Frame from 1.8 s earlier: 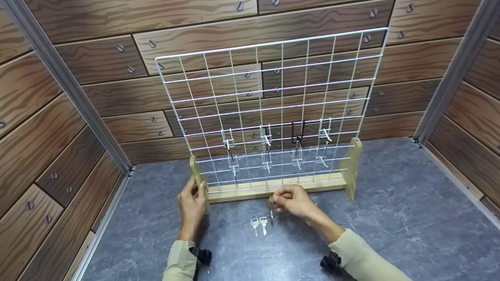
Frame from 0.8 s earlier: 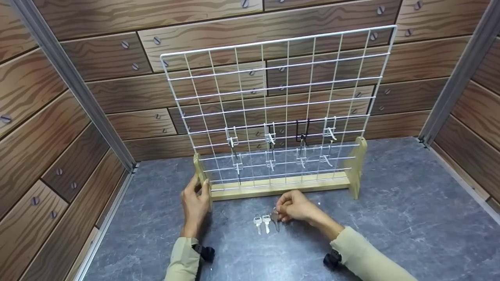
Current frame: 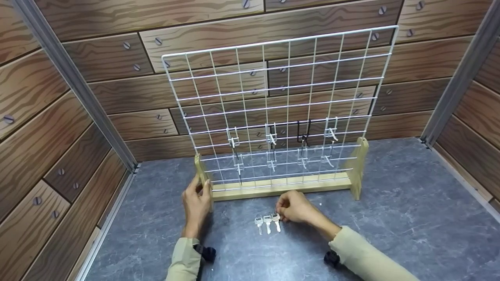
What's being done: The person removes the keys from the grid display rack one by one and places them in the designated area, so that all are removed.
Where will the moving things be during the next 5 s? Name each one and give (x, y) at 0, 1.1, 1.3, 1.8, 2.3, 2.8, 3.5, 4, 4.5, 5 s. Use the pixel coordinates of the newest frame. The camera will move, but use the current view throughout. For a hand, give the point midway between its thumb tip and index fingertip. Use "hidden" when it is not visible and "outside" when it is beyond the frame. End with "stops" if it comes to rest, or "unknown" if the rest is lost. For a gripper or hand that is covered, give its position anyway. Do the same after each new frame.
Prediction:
right hand: (286, 214) (284, 212) (283, 211) (280, 199) (272, 190) (265, 186) (257, 184) (254, 180) (252, 176) (250, 173)

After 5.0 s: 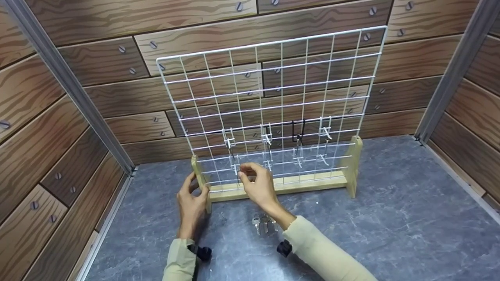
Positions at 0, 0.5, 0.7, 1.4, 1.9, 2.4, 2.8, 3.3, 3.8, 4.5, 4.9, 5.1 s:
silver key: (237, 176) (237, 176) (237, 176) (238, 177) (238, 178) (237, 183) (238, 184) (245, 185) (257, 189) (269, 195) (274, 201) (276, 205)
right hand: (247, 173) (246, 172) (246, 172) (246, 173) (246, 174) (246, 177) (247, 178) (254, 180) (267, 182) (278, 187) (283, 193) (285, 198)

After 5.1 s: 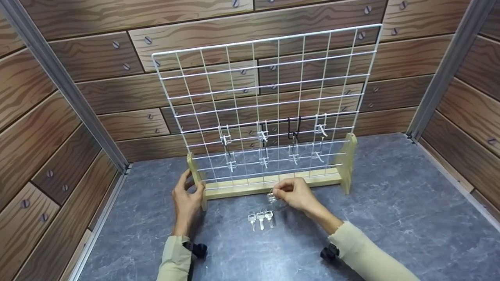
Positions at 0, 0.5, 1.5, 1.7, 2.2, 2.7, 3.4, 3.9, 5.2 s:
silver key: (272, 201) (275, 208) (277, 215) stops
right hand: (280, 194) (282, 201) (286, 208) (285, 208) (284, 208) (283, 207) (286, 199) (289, 190) (318, 161)

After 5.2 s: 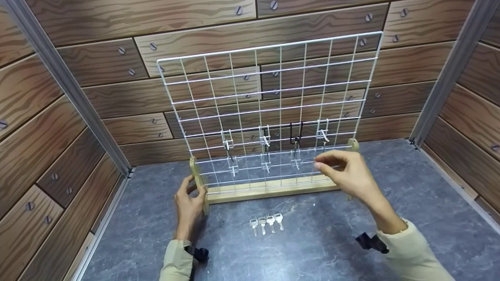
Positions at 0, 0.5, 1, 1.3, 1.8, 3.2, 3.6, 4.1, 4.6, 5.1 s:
silver key: (323, 146) (323, 146) (323, 146) (323, 146) (325, 149) (324, 148) (324, 150) (325, 151) (326, 154) (323, 159)
right hand: (320, 166) (328, 158) (331, 153) (331, 150) (333, 146) (331, 143) (332, 145) (333, 146) (334, 147) (332, 151)

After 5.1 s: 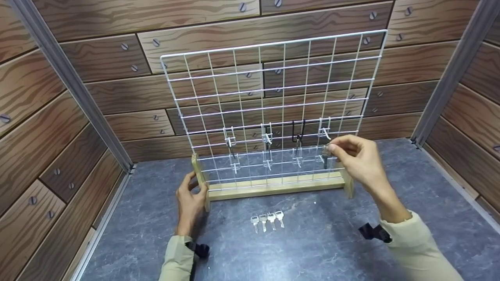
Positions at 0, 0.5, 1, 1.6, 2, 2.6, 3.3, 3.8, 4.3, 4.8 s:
silver key: (325, 157) (317, 165) (310, 171) (303, 180) (300, 185) (295, 195) (293, 203) (291, 208) (289, 212) (288, 215)
right hand: (334, 150) (327, 156) (318, 162) (310, 171) (308, 179) (303, 187) (300, 195) (298, 201) (298, 205) (295, 208)

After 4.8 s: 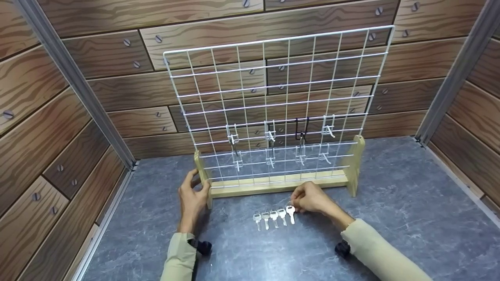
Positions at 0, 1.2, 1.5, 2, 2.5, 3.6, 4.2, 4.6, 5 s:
right hand: (298, 205) (297, 205) (298, 200) (297, 193) (298, 183) (308, 155) (312, 145) (311, 142) (309, 140)

